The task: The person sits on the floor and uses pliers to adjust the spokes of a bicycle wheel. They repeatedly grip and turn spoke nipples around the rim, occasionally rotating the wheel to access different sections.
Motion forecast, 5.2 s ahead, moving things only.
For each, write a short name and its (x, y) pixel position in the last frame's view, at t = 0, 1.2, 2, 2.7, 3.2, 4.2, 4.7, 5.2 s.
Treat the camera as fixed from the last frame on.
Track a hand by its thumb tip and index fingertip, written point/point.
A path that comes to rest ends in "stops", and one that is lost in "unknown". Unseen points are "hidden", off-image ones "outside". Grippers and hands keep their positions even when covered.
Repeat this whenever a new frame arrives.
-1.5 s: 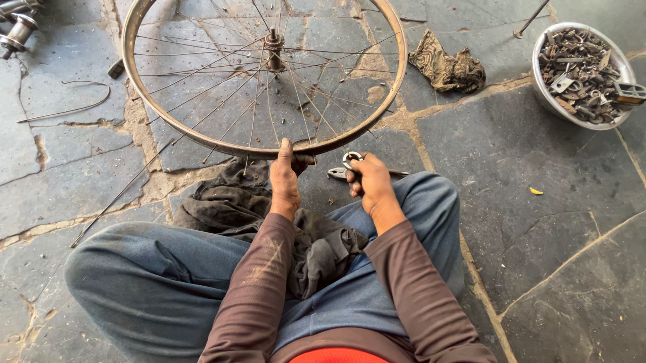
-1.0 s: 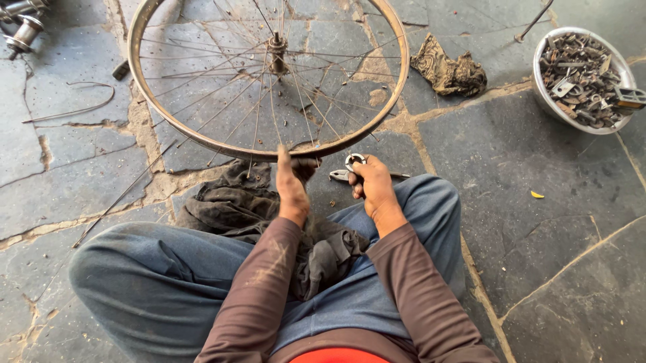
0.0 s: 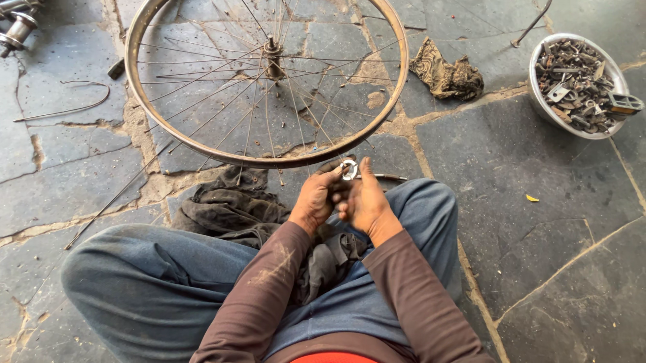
left hand: (341, 168)/(346, 162) (332, 158)/(341, 162) (336, 162)/(349, 161) (329, 160)/(343, 158) (333, 163)/(345, 158) (329, 162)/(342, 160) (332, 164)/(344, 162) (335, 162)/(343, 164)
right hand: (370, 159)/(335, 188) (341, 178)/(349, 172) (345, 174)/(353, 173) (349, 171)/(346, 164) (351, 175)/(346, 177) (339, 173)/(337, 181) (333, 181)/(346, 178) (336, 180)/(350, 176)

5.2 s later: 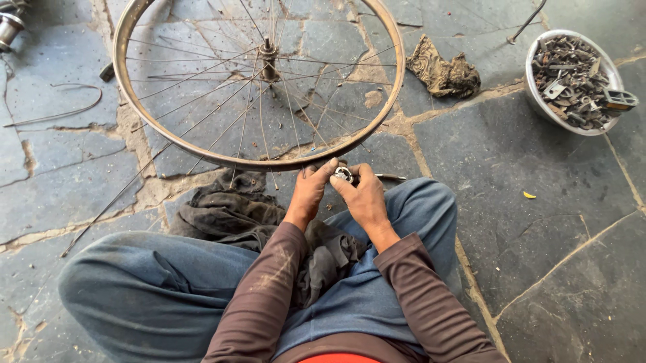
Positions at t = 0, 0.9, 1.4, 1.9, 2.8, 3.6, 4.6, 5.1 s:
round silver spoke wrench: (343, 175) (347, 171) (348, 169) (345, 169) (340, 170) (359, 175) (327, 169) (329, 175)
left hand: (333, 162)/(341, 164) (337, 162)/(344, 164) (338, 161)/(343, 164) (339, 163)/(345, 163) (319, 150)/(342, 159) (307, 152)/(324, 165) (284, 153)/(298, 167) (282, 155)/(295, 171)
right hand: (334, 180)/(348, 176) (340, 174)/(334, 179) (341, 171)/(340, 177) (362, 157)/(340, 183) (338, 168)/(347, 174) (363, 165)/(361, 159) (337, 168)/(333, 161) (335, 178)/(332, 174)

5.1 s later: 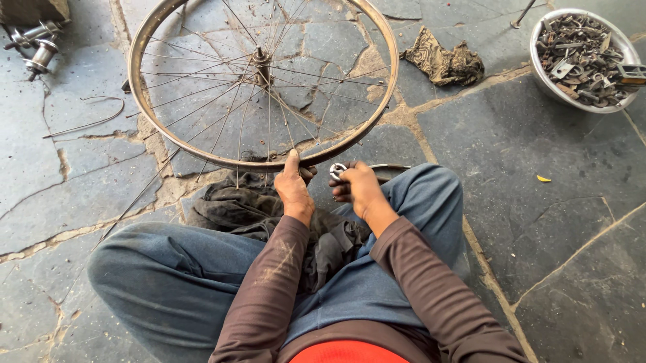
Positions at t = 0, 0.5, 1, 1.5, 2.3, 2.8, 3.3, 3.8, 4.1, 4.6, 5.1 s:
round silver spoke wrench: (338, 171) (344, 165) (351, 163) (347, 167) (347, 166) (343, 165) (352, 162) stops
left hand: (291, 154)/(304, 168) (305, 164)/(326, 167) (341, 162)/(352, 163) (333, 164)/(340, 166) (317, 154)/(338, 157) (328, 161)/(338, 161) (341, 160)/(350, 161) (340, 161)/(347, 161) (336, 156)/(354, 155) (328, 153)/(351, 157) (330, 154)/(340, 158)
right hand: (343, 173)/(341, 170) (349, 166)/(351, 154) (354, 164)/(356, 152) (363, 152)/(339, 182) (339, 167)/(341, 172) (341, 170)/(349, 167) (347, 167)/(360, 167) (365, 151)/(350, 175) (356, 156)/(352, 174) (340, 164)/(341, 161) (349, 169)/(359, 165)

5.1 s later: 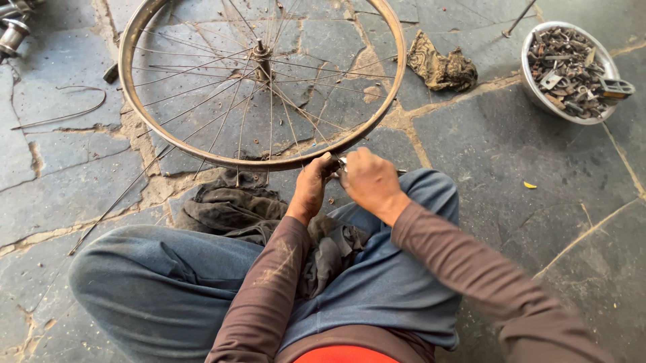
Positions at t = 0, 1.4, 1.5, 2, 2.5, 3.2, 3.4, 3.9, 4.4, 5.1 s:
left hand: (324, 155)/(333, 159) (325, 152)/(346, 157) (323, 153)/(341, 157) stops
right hand: (344, 170)/(353, 167) (343, 165)/(346, 173) (338, 167)/(340, 176) (342, 172)/(343, 170) (366, 159)/(338, 184) (338, 177)/(347, 173) (331, 185)/(343, 172) (343, 160)/(337, 174) (332, 178)/(348, 174) (334, 173)/(344, 172)

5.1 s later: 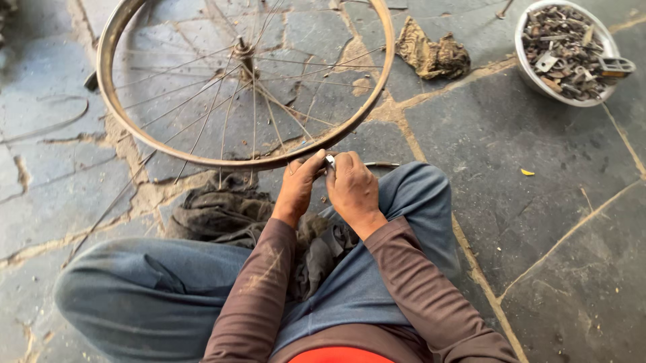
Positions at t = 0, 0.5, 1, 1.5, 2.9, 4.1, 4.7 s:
right hand: (327, 170)/(337, 168) (347, 149)/(332, 172) (332, 161)/(340, 165) (327, 164)/(333, 165) (346, 149)/(328, 171) (350, 152)/(328, 173) (351, 152)/(337, 164)

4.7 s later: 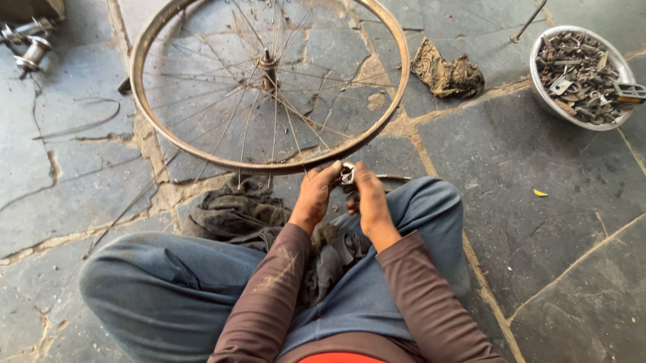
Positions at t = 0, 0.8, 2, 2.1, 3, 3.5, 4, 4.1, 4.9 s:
round silver spoke wrench: (347, 173) (348, 172) (346, 170) (347, 173) (347, 172) (346, 173) (347, 170) (346, 172) (333, 173)
left hand: (336, 165)/(345, 168) (333, 164)/(342, 168) (333, 165)/(345, 163) (334, 165)/(345, 165) (333, 165)/(342, 169) (335, 163)/(345, 167) (334, 167)/(348, 165) (335, 164)/(346, 163) (312, 155)/(334, 162)
right hand: (363, 164)/(349, 175) (369, 162)/(340, 186) (340, 177)/(351, 171) (365, 164)/(347, 171) (363, 164)/(338, 187) (360, 164)/(345, 171) (334, 183)/(346, 176) (354, 167)/(348, 175) (332, 167)/(329, 178)

